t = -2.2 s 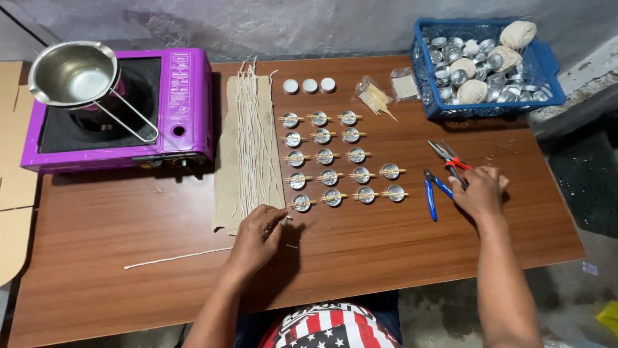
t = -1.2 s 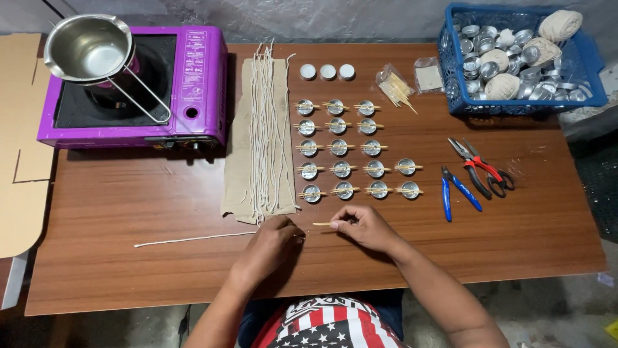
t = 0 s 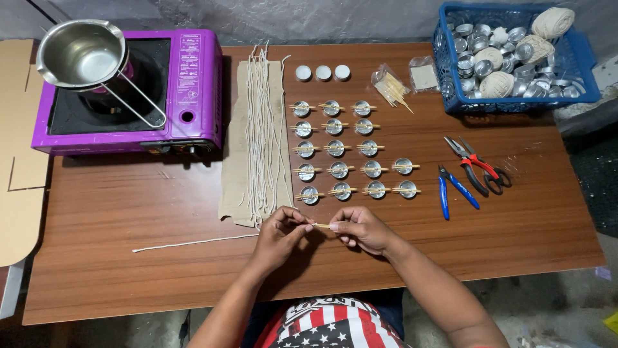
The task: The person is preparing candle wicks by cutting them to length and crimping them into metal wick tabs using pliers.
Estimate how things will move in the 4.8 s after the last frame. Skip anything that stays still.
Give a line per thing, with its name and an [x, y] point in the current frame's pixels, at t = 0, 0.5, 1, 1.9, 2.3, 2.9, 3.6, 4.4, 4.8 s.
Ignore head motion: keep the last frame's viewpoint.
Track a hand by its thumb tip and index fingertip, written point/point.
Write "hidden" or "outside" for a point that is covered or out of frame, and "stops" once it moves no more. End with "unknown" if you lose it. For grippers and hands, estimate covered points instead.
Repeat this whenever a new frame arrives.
pair of wooden toothpicks: [323, 226] [327, 230] [327, 232] [324, 238] [326, 241] [324, 239] [324, 227] stops
short white wick piece: [312, 225] [315, 231] [321, 235] [323, 240] [329, 241] [330, 238] [322, 228] stops
left hand: [313, 230]/[303, 220] [306, 234]/[301, 233] [306, 238]/[299, 237] [315, 245]/[303, 230] [318, 244]/[307, 229] [321, 238]/[315, 227] [313, 229]/[314, 223] [318, 235]/[317, 229] [320, 234]/[319, 231]
right hand: [332, 227]/[332, 228] [335, 230]/[335, 230] [335, 232]/[336, 232] [332, 237]/[332, 236] [330, 240]/[330, 239] [331, 238]/[330, 236] [330, 229]/[330, 225] stops

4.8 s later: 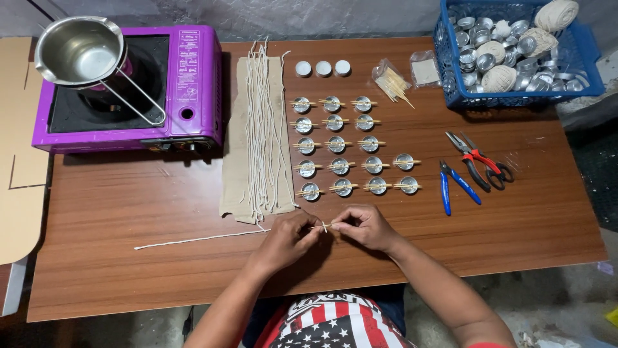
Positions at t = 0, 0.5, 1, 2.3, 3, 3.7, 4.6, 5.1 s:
pair of wooden toothpicks: [326, 226] [324, 224] [327, 226] [312, 207] [311, 206] [313, 211] [317, 209] [330, 218]
short white wick piece: [324, 227] [323, 224] [324, 227] [313, 207] [311, 206] [314, 211] [317, 209] [331, 218]
aluminum tealight cup: hidden hidden hidden hidden [484, 58] [405, 137] stops
left hand: [321, 232]/[320, 229] [319, 228]/[318, 224] [317, 231]/[318, 229] [299, 215]/[300, 206] [296, 213]/[297, 204] [300, 219]/[300, 209] [303, 220]/[304, 207] [317, 225]/[319, 216]
right hand: [332, 229]/[332, 226] [331, 227]/[330, 224] [334, 226]/[333, 224] [475, 82]/[464, 68] [480, 68]/[490, 49] [403, 140]/[400, 123] [397, 141]/[398, 125] [346, 217]/[341, 212]

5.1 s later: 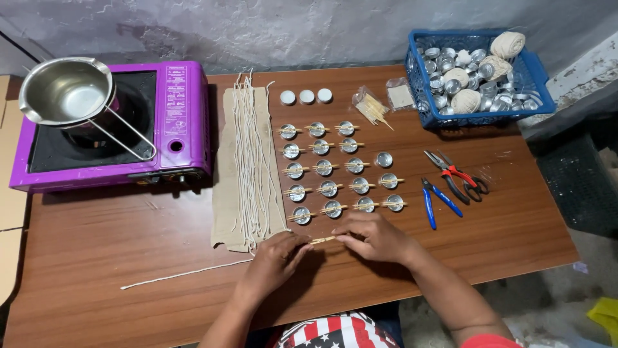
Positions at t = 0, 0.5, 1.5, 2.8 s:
pair of wooden toothpicks: [323, 240] [359, 198] [385, 158] [385, 158]
short white wick piece: [323, 240] [358, 198] [384, 158] [384, 158]
left hand: [310, 248]/[311, 239] [296, 246]/[296, 226] [248, 241]/[246, 235] [217, 241]/[214, 246]
right hand: [338, 238]/[333, 234] [375, 198]/[369, 197] [411, 157]/[411, 146] [428, 177]/[426, 171]

